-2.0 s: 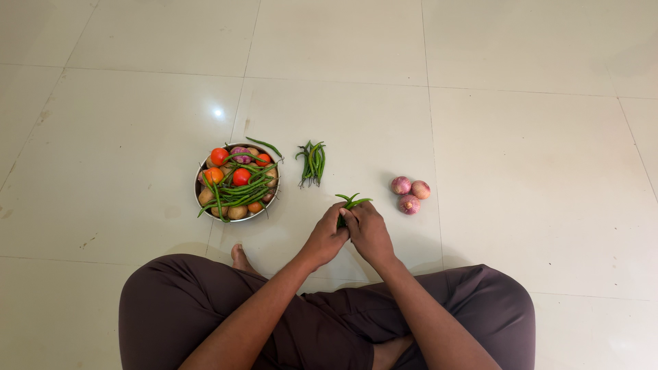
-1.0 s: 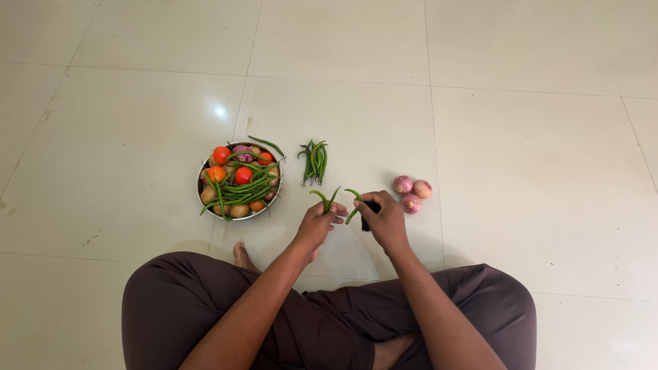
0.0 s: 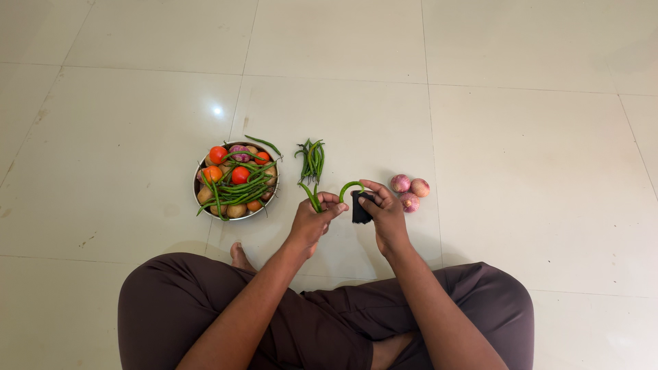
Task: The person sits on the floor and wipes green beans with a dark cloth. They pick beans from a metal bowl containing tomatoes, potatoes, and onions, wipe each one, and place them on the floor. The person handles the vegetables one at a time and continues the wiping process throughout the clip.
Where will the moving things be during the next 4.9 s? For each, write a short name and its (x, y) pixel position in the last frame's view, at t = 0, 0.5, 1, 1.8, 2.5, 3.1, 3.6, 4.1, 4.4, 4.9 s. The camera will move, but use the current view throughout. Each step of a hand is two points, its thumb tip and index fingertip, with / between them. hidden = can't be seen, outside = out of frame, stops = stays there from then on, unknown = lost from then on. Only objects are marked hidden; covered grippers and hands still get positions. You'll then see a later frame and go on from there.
small dark cloth: (361, 208) (349, 204) (350, 204) (344, 201) (357, 193) (359, 195) (349, 200) (369, 186) (343, 200) (349, 197)
strongly curved green bean: (349, 185) (347, 187) (355, 195) (351, 190) (354, 196) (355, 197) (354, 195) (341, 187) (353, 195) (352, 195)
left hand: (343, 208)/(340, 206) (340, 209)/(333, 207) (343, 214)/(339, 211) (337, 208)/(334, 203) (338, 209)/(328, 202) (337, 208)/(327, 199) (333, 201)/(330, 197) (325, 194)/(321, 191) (332, 202)/(331, 198) (335, 202)/(329, 201)
right hand: (363, 200)/(362, 186) (368, 203)/(354, 187) (349, 207)/(354, 192) (349, 210)/(348, 189) (361, 198)/(371, 181) (361, 197)/(371, 180) (352, 202)/(360, 186) (371, 190)/(380, 173) (346, 204)/(349, 189) (353, 199)/(356, 188)

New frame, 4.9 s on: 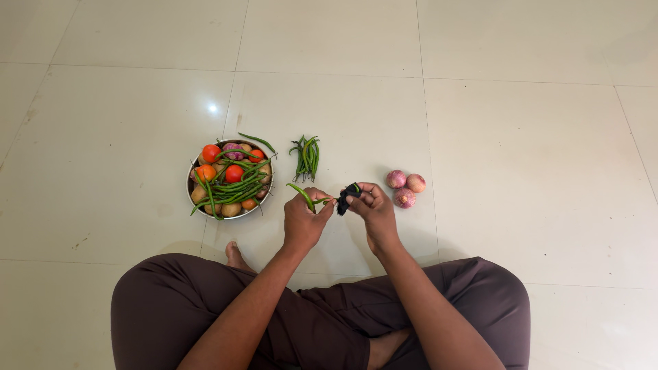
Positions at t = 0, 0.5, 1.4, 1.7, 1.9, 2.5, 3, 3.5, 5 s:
small dark cloth: (347, 196) (346, 195) (354, 192) (346, 195) (359, 191) (365, 186) (354, 195) (361, 191) (372, 183)
strongly curved green bean: (350, 194) (352, 188) (357, 192) (359, 190) (362, 192) (352, 194) (339, 206) (321, 186) (296, 147)
straight green bean: (320, 200) (311, 198) (310, 195) (310, 196) (312, 198) (309, 194) (313, 195) (300, 185) hidden
long gently curved green bean: (303, 194) (299, 192) (302, 192) (301, 192) (303, 192) (300, 190) (305, 190) (289, 182) hidden
left hand: (333, 201)/(327, 200) (334, 202)/(331, 202) (339, 208)/(327, 202) (339, 210)/(326, 202) (342, 210)/(328, 204) (336, 205)/(323, 199) (334, 207)/(336, 207) (315, 194)/(311, 194) (307, 160)/(301, 161)
right hand: (351, 198)/(354, 187) (351, 197)/(353, 188) (356, 197)/(362, 181) (347, 200)/(353, 181) (358, 193)/(371, 173) (364, 191)/(376, 168) (356, 198)/(359, 180) (363, 194)/(362, 180) (372, 185)/(372, 169)

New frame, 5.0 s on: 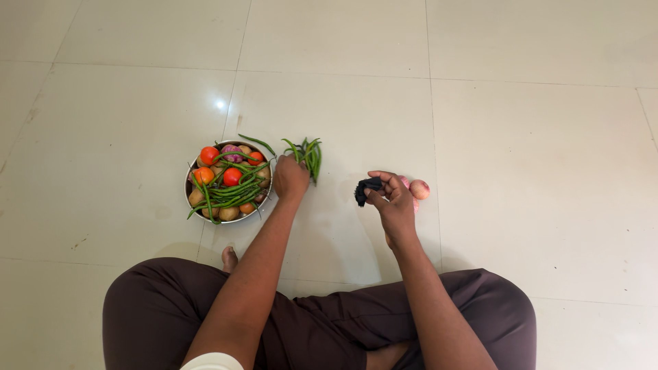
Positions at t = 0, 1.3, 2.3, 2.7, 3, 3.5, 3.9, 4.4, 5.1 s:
small dark cloth: (367, 189) (345, 209) (338, 207) (350, 199) (337, 208) (342, 205) (354, 199) (332, 213) (338, 208)
straight green bean: hidden (295, 212) (332, 210) (350, 200) (352, 202) (350, 197) (348, 209) (342, 196) (353, 200)
long gently curved green bean: hidden (289, 216) (304, 200) (318, 204) (317, 204) (314, 202) (316, 205) (314, 205) (319, 207)
left hand: (304, 163)/(297, 163) (298, 221)/(307, 218) (322, 208)/(320, 212) (332, 218)/(332, 222) (329, 222)/(328, 225) (331, 223)/(328, 222) (332, 226)/(326, 225) (328, 224)/(322, 225) (328, 222)/(326, 227)
right hand: (367, 191)/(368, 175) (356, 212)/(352, 199) (343, 209)/(346, 195) (354, 202)/(358, 187) (340, 210)/(343, 193) (344, 208)/(347, 188) (357, 201)/(362, 184) (333, 218)/(337, 200) (336, 213)/(339, 196)

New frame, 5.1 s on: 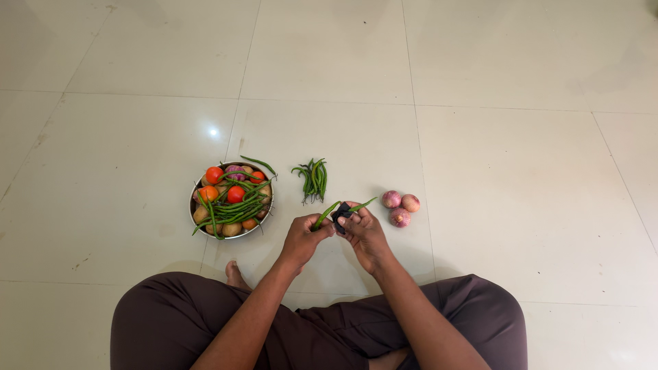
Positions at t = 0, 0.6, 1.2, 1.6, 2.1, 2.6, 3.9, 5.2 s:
small dark cloth: (342, 215) (366, 200) (352, 210) (337, 222) (340, 218) (359, 205) (377, 195) (367, 199)
straight green bean: (357, 208) (351, 209) (350, 212) (348, 205) (350, 204) (348, 212) (342, 212) hidden
long gently curved green bean: (325, 215) (324, 214) (322, 214) (321, 213) (324, 214) (329, 216) (316, 216) (301, 193)
left hand: (334, 228)/(332, 233) (333, 226)/(333, 231) (337, 231)/(331, 232) (334, 233)/(325, 231) (334, 231)/(328, 231) (335, 226)/(332, 234) (329, 232)/(322, 231) (294, 208)/(298, 204)
right hand: (341, 219)/(343, 204) (369, 202)/(375, 189) (355, 209)/(359, 196) (336, 225)/(338, 209) (340, 223)/(343, 207) (360, 206)/(366, 192) (379, 193)/(386, 184) (376, 200)/(372, 187)

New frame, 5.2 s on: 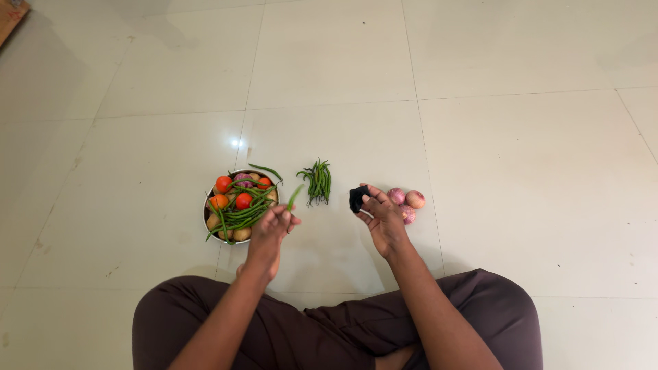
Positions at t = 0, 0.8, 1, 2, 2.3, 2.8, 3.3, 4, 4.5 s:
small dark cloth: (358, 198) (347, 210) (346, 209) (339, 211) (329, 214) (331, 217) (332, 215) (330, 214) (341, 206)
long gently curved green bean: (293, 198) (320, 196) (321, 199) (343, 205) (339, 205) (341, 204) (348, 206) (340, 206) (341, 209)
left hand: (287, 213)/(292, 210) (321, 217)/(317, 201) (324, 220)/(320, 208) (324, 224)/(330, 227) (322, 220)/(324, 225) (329, 230)/(326, 231) (328, 225)/(327, 231) stops
right hand: (366, 198)/(362, 186) (356, 198)/(347, 194) (348, 207)/(349, 197) (339, 211)/(339, 196) (342, 216)/(330, 203) (332, 220)/(331, 205) (333, 220)/(332, 204) (329, 218)/(329, 205) (340, 211)/(346, 191)

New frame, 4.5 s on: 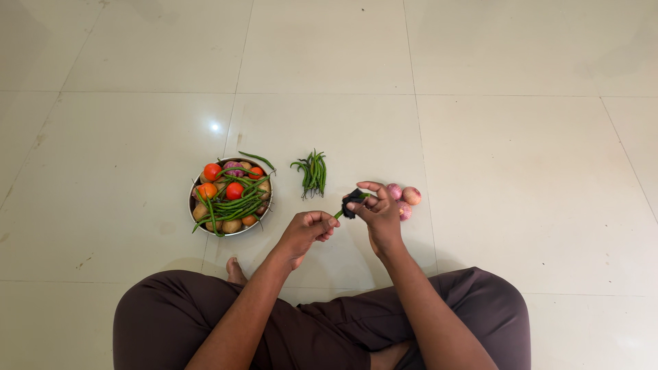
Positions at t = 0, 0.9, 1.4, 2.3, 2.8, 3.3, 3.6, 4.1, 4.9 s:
small dark cloth: (353, 201) (350, 203) (348, 203) (357, 200) (351, 207) (345, 208) (343, 206) (337, 213) (339, 208)
long gently curved green bean: (352, 203) (342, 211) (345, 214) (349, 218) (347, 219) (342, 216) (341, 214) (339, 208) (350, 197)
left hand: (333, 220)/(336, 227) (324, 222)/(317, 222) (335, 227)/(333, 226) (332, 235)/(333, 238) (330, 234)/(333, 237) (331, 229)/(332, 233) (334, 226)/(330, 230) (334, 223)/(329, 227) (335, 224)/(333, 219)
right hand: (351, 206)/(358, 185) (351, 205)/(353, 193) (349, 206)/(349, 196) (363, 198)/(354, 193) (354, 204)/(346, 200) (351, 204)/(344, 201) (349, 204)/(342, 199) (343, 208)/(337, 206) (342, 206)/(338, 205)

